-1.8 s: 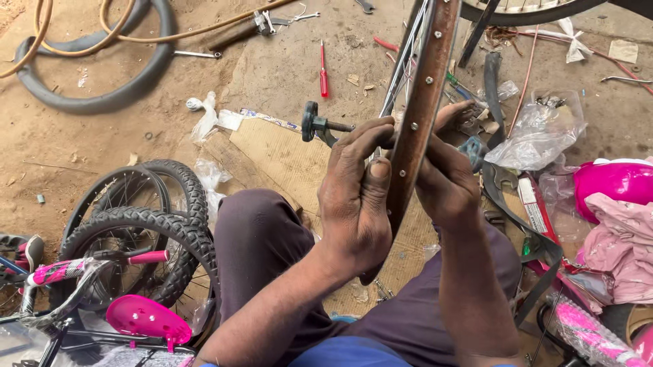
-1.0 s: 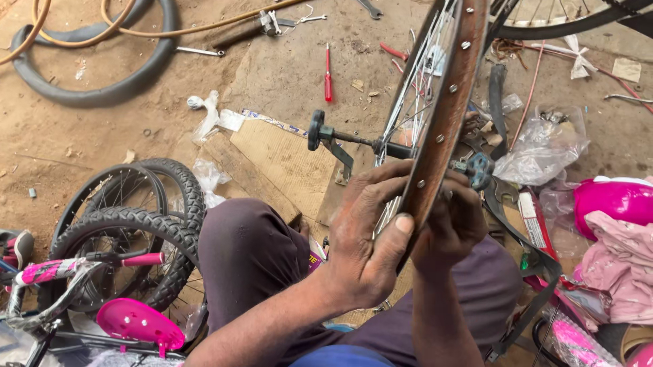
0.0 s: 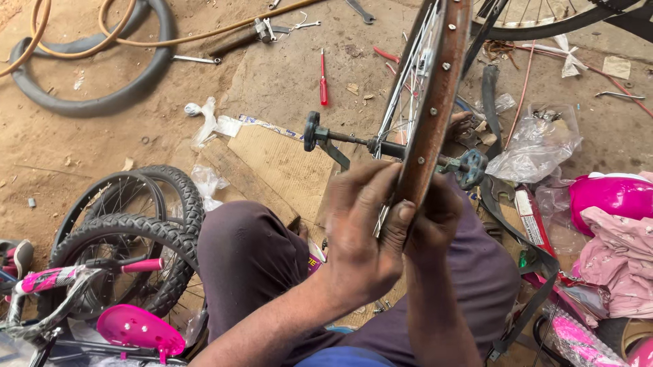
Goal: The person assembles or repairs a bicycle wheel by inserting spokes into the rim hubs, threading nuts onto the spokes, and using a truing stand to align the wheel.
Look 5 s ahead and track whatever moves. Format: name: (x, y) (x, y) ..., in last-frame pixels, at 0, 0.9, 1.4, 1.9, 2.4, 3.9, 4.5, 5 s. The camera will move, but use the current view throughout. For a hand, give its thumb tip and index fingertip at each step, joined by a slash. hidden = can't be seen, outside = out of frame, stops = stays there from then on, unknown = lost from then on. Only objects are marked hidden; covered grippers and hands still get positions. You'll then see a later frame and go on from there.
rusty spoked bicycle wheel: (426, 117) (430, 120) (424, 117) (422, 123) (401, 114) (418, 115) (429, 107) (428, 117)
small round metal spoke wrench: hidden (408, 136) (404, 137) (404, 146) hidden (394, 129) (401, 133) hidden
left hand: (404, 204)/(393, 166) (427, 236)/(396, 164) (428, 235)/(395, 160) (426, 241)/(391, 166) (378, 225)/(373, 148) (400, 225)/(392, 186) (410, 219)/(377, 125) (416, 225)/(390, 132)
right hand: (411, 199)/(411, 179) (420, 151)/(419, 139) (443, 152)/(425, 137) (428, 129)/(390, 123) (388, 165)/(397, 117) (409, 129)/(388, 130) (424, 154)/(416, 139) (406, 172)/(435, 135)

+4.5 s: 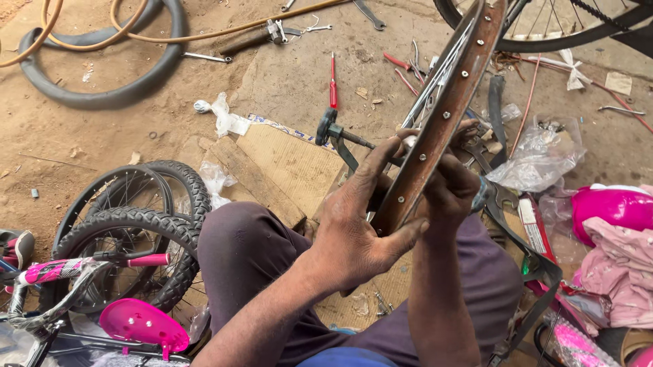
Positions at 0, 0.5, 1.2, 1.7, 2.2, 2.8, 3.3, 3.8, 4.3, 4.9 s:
rusty spoked bicycle wheel: (441, 117) (441, 127) (436, 134) (427, 160) (407, 190) (366, 202) (380, 205) (379, 209) (378, 209) (387, 207)
small round metal spoke wrench: (410, 141) hidden hidden hidden hidden (375, 231) hidden hidden hidden hidden
left hand: (420, 228)/(390, 134) (426, 235)/(404, 142) (409, 232)/(399, 162) (352, 271)/(338, 247) (321, 244)/(320, 240) (336, 244)/(337, 241) (357, 235)/(358, 230) (361, 239)/(356, 230) (365, 242)/(355, 227) (361, 215)/(356, 210)
right hand: (433, 162)/(425, 147) (415, 180)/(446, 144) (438, 158)/(406, 145) (348, 245)/(361, 229) (334, 240)/(339, 234) (375, 235)/(380, 225) (346, 248)/(349, 240) (346, 255)/(346, 245) (348, 258)/(357, 235) (367, 231)/(371, 227)

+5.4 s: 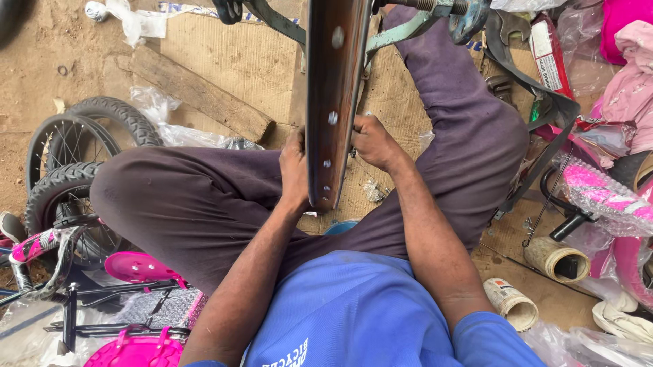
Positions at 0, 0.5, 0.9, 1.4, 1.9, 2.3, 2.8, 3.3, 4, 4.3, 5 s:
rusty spoked bicycle wheel: (337, 97) (341, 93) (363, 84) (370, 79) (370, 82) (370, 71) (399, 58) (368, 80) (371, 71) stops
small round metal spoke wrench: (353, 151) hidden hidden hidden hidden hidden hidden (385, 123) hidden hidden hidden
left hand: (316, 136)/(316, 129) (324, 140)/(312, 127) (328, 144)/(313, 121) (329, 153)/(323, 139) (330, 155)/(325, 144) (319, 160)/(316, 149) (318, 145)/(317, 132) (355, 39)/outside (291, 160)/(295, 163) (306, 170)/(307, 173) (327, 192)/(323, 171)
right hand: (338, 130)/(331, 130) (331, 142)/(333, 142) (347, 175)/(336, 165) (350, 179)/(340, 171) (336, 188)/(336, 183) (329, 192)/(324, 167) (351, 174)/(349, 158) (381, 127)/(380, 114) (378, 84)/(374, 90) (378, 81)/(371, 82) (375, 81)/(370, 91)

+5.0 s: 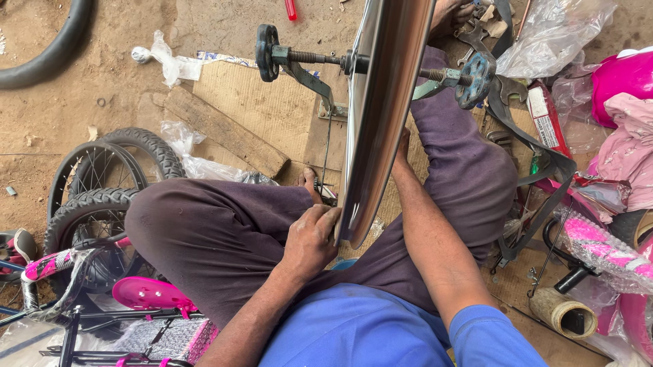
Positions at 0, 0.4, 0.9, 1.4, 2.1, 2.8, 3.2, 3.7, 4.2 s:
rusty spoked bicycle wheel: (380, 112) (379, 113) (372, 112) (370, 112) (365, 120) (341, 132) (333, 134) (389, 106) (381, 133)
left hand: (341, 224)/(339, 204) (338, 230)/(336, 206) (335, 243)/(338, 227) (352, 229)/(340, 203) (339, 240)/(339, 216) (346, 147)/(346, 153) (339, 173)/(338, 175) (342, 174)/(337, 177) (346, 174)/(345, 186)
right hand: (386, 123)/(381, 132) (382, 130)/(383, 139) (384, 125)/(379, 134) (380, 123)/(375, 129) (374, 131)/(376, 127) (355, 179)/(350, 177) (353, 183)/(347, 183) (362, 181)/(362, 170) (358, 189)/(356, 181)

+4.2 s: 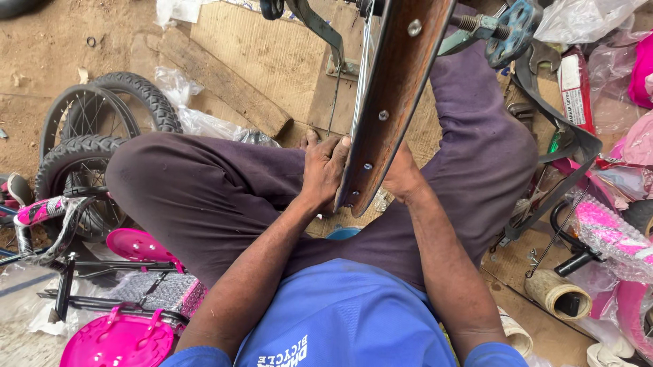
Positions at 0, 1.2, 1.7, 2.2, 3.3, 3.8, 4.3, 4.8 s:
rusty spoked bicycle wheel: (390, 97) (392, 94) (381, 93) (354, 92) (355, 93) (365, 87) (373, 90) (370, 88)
small round metal spoke wrench: hidden hidden hidden hidden (364, 146) (374, 143) (385, 139) (395, 135)
left hand: (347, 138)/(346, 152) (346, 174)/(340, 169) (349, 138)/(342, 130) (345, 144)/(341, 136) (351, 141)/(344, 129) (335, 166)/(338, 170) (346, 140)/(343, 120) (363, 117)/(358, 103)
right hand: (358, 155)/(358, 146) (360, 173)/(363, 168) (361, 147)/(365, 141) (357, 135)/(357, 129) (365, 135)/(356, 131) (349, 161)/(347, 163) (360, 159)/(361, 150) (392, 142)/(388, 124)

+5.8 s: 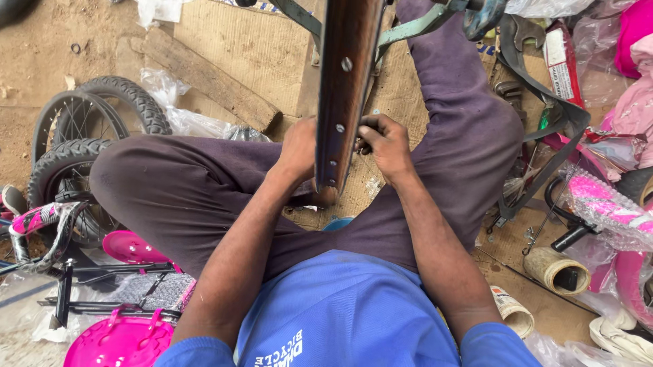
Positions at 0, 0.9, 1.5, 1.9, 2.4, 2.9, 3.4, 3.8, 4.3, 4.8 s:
rusty spoked bicycle wheel: (345, 90) (346, 74) (355, 79) (341, 76) (331, 88) (333, 90) (338, 90) (335, 90) (334, 88) (383, 84)
small round metal spoke wrench: (360, 144) hidden hidden (366, 129) (364, 114) (350, 126) hidden hidden hidden hidden
left hand: (338, 134)/(330, 131) (329, 141)/(321, 128) (339, 95)/(330, 93) (341, 99)/(342, 86) (328, 132)/(326, 123) (331, 146)/(327, 134) (334, 144)/(334, 140) (338, 149)/(332, 135) (340, 146)/(325, 147) (353, 163)/(337, 144)
right hand: (359, 130)/(354, 127) (345, 139)/(344, 140) (368, 129)/(364, 124) (360, 132)/(362, 121) (367, 118)/(367, 103) (336, 130)/(340, 125) (331, 142)/(337, 119) (344, 142)/(342, 136) (347, 138)/(349, 130) (355, 166)/(358, 157)

